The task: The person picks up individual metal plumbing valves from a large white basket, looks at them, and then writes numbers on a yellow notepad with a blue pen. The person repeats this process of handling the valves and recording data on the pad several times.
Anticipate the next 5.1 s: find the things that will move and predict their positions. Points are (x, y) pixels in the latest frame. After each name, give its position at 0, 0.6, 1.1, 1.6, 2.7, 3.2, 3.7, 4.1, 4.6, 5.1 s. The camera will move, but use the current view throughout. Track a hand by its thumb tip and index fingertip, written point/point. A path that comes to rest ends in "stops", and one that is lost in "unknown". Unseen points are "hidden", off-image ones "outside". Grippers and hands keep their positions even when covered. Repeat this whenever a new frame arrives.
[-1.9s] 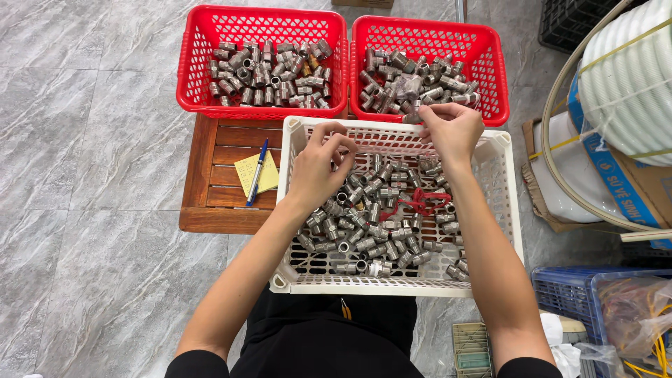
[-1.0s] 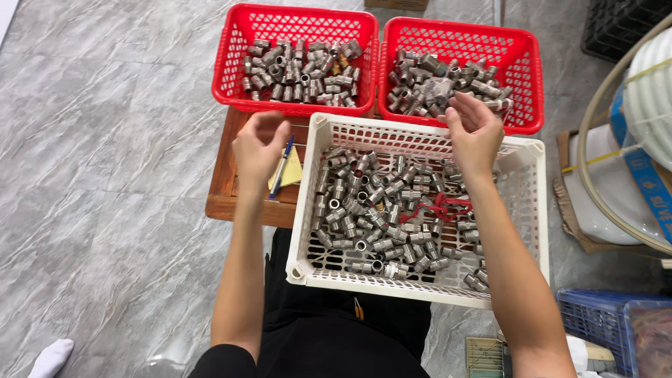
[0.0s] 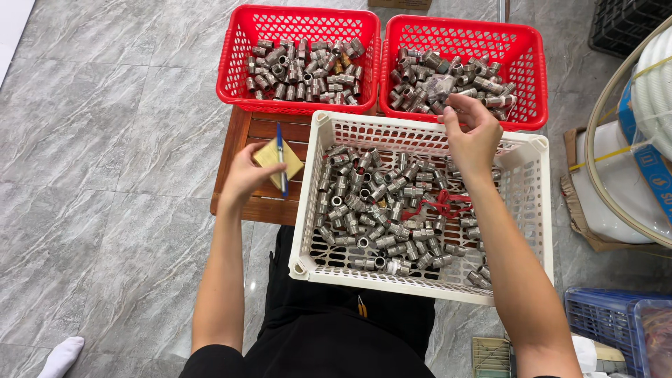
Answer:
yellow notepad: (278, 162) (356, 156) (359, 153) (358, 149) (359, 150) (360, 151) (362, 160) (360, 161) (252, 147) (268, 168)
blue and white pen: (281, 161) (360, 160) (437, 159) (427, 172) (405, 188) (405, 191) (386, 172) (364, 165) (256, 148) (274, 161)
left hand: (287, 169)/(268, 146) (366, 178)/(365, 148) (364, 143)/(361, 143) (367, 165)/(361, 145) (370, 169)/(364, 146) (370, 171)/(364, 147) (374, 165)/(373, 153) (373, 165)/(368, 152) (265, 145)/(251, 140) (274, 164)/(251, 160)
right hand: (448, 110)/(450, 97) (395, 148)/(379, 132) (417, 132)/(416, 127) (387, 153)/(393, 144) (372, 163)/(378, 165) (374, 166)/(380, 168) (392, 152)/(393, 121) (388, 149)/(387, 118) (426, 131)/(427, 112) (419, 138)/(417, 125)

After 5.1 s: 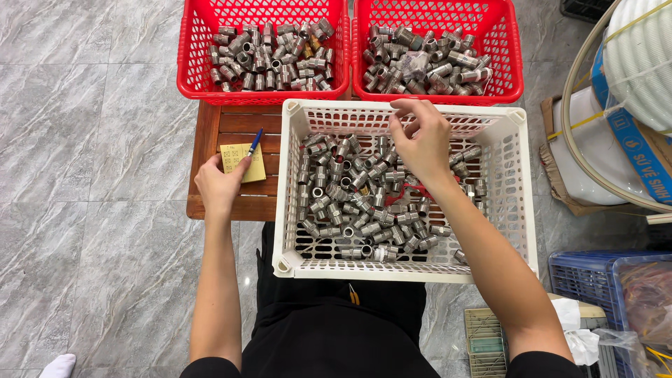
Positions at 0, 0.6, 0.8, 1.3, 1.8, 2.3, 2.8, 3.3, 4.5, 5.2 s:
left hand: (249, 158)/(225, 156) (243, 138)/(224, 128) (301, 124)/(302, 114) (320, 175)/(318, 164) (320, 163)/(321, 150) (318, 173)/(320, 142) (314, 156)/(326, 141) (329, 192)/(327, 161) (324, 183)/(335, 168) (381, 215)/(388, 214)
right hand: (395, 119)/(391, 105) (367, 141)/(360, 137) (349, 162)/(345, 158) (365, 146)/(363, 142) (367, 146)/(363, 142) (371, 146)/(367, 141) (375, 145)/(372, 139) (373, 147)/(371, 141) (377, 147)/(375, 143) (381, 141)/(378, 136)

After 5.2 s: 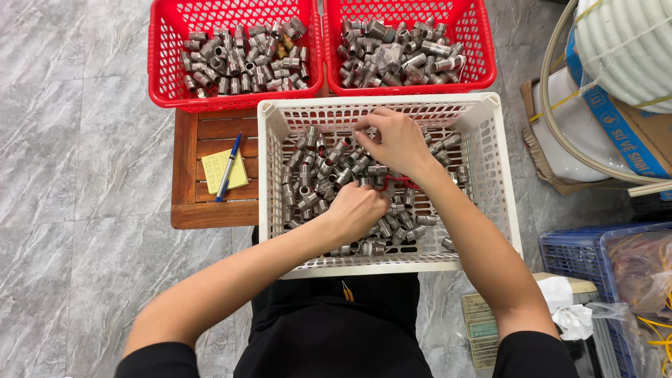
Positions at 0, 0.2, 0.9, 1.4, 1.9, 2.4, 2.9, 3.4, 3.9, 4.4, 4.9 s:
silver T-shaped valve with white tape: hidden hidden hidden (383, 188) (363, 135) (355, 102) (366, 115) (358, 101) (361, 104) (353, 106) (365, 93)
left hand: (367, 208)/(375, 208) (374, 199)/(375, 195) (380, 200)/(388, 196) (374, 188)/(385, 179) (357, 124)/(354, 117) (353, 113)/(343, 88) (370, 124)/(361, 94) (352, 107)/(346, 80) (341, 95)/(349, 87) (348, 101)/(364, 115) (334, 91)/(346, 97)
right hand: (360, 135)/(357, 130) (362, 133)/(358, 130) (363, 133)/(360, 130) (373, 116)/(368, 111) (371, 107)/(365, 111) (376, 103)/(360, 103) (376, 110)/(355, 101) (378, 100)/(362, 93) (368, 112)/(365, 96) (352, 138)/(356, 95) (379, 98)/(382, 86)

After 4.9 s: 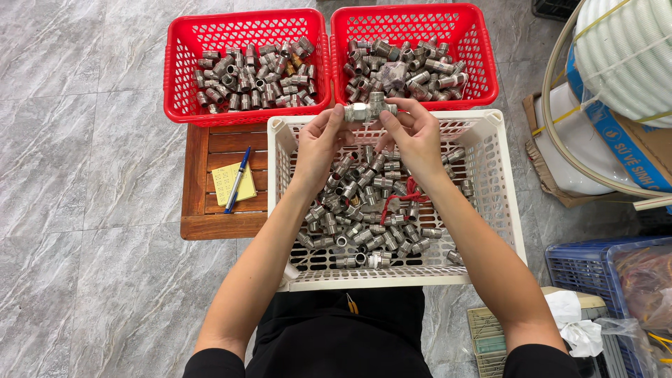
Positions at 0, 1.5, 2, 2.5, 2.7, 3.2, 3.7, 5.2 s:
silver T-shaped valve with white tape: (370, 109) (360, 112) (363, 124) (356, 125) (355, 125) (357, 130) (362, 126) (434, 72)
left hand: (340, 108)/(352, 113) (347, 111)/(342, 101) (358, 117)/(366, 109) (331, 103)/(382, 128) (329, 104)/(382, 129) (330, 111)/(379, 123) (377, 145)/(375, 116) (358, 129)/(360, 121)
right hand: (384, 114)/(386, 102) (366, 132)/(376, 113) (362, 140)/(370, 118) (360, 137)/(372, 113) (361, 137)/(369, 113) (361, 137)/(368, 116) (374, 136)/(370, 113) (441, 63)/(447, 62)

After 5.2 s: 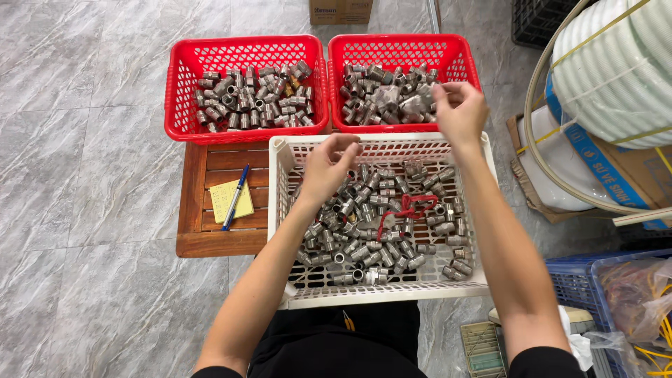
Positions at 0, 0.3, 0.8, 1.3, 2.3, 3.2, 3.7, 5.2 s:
yellow notepad: (231, 201) (231, 201) (231, 201) (229, 201) (205, 174) (338, 150) stops
blue and white pen: (235, 198) (235, 198) (235, 198) (234, 196) (213, 170) (400, 157) (396, 170) (387, 189)
silver T-shaped valve with white tape: (427, 97) (445, 88) (431, 67) stops
left hand: (358, 148)/(359, 141) (362, 155)/(367, 148) (361, 158)/(365, 151) (234, 189)/(201, 193) (225, 178)/(201, 172) (337, 147)/(336, 140) (348, 166)/(335, 139) (350, 169)/(339, 146)
right hand: (433, 88)/(439, 87) (456, 81)/(455, 85) (439, 77)/(449, 66) (384, 129)/(379, 124) (371, 139)/(363, 134) (398, 128)/(398, 112) (354, 160)/(361, 153) (355, 166)/(363, 168)

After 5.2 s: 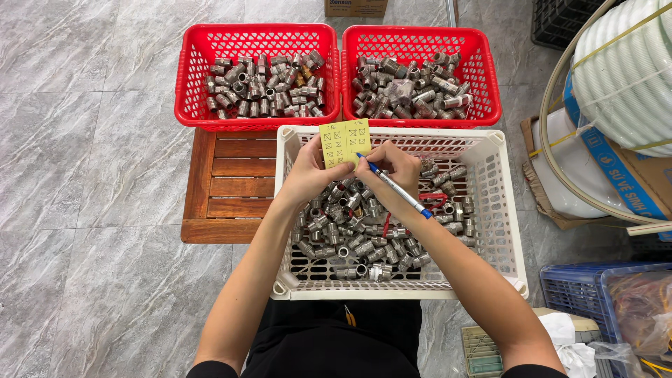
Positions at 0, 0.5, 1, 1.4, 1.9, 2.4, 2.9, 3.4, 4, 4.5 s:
yellow notepad: (345, 144) (350, 152) (348, 157) (258, 150) (244, 182) (243, 181) (251, 180) stops
blue and white pen: (394, 185) (388, 170) (359, 171) (275, 163) (254, 190) (250, 183) stops
left hand: (356, 163)/(346, 138) (360, 162)/(355, 144) (363, 161)/(354, 151) (286, 163)/(260, 142) (261, 188)/(235, 178) (251, 182)/(220, 177) (286, 160)/(282, 146) (339, 176)/(342, 178) (343, 184)/(342, 179) (339, 178)/(342, 177)
right hand: (362, 159)/(370, 162) (380, 138)/(379, 126) (379, 144)/(365, 130) (374, 157)/(366, 152) (358, 198)/(352, 160) (374, 207)/(372, 186) (381, 212)/(373, 189) (375, 200)/(371, 189) (373, 193)/(378, 186) (430, 169)/(428, 165)

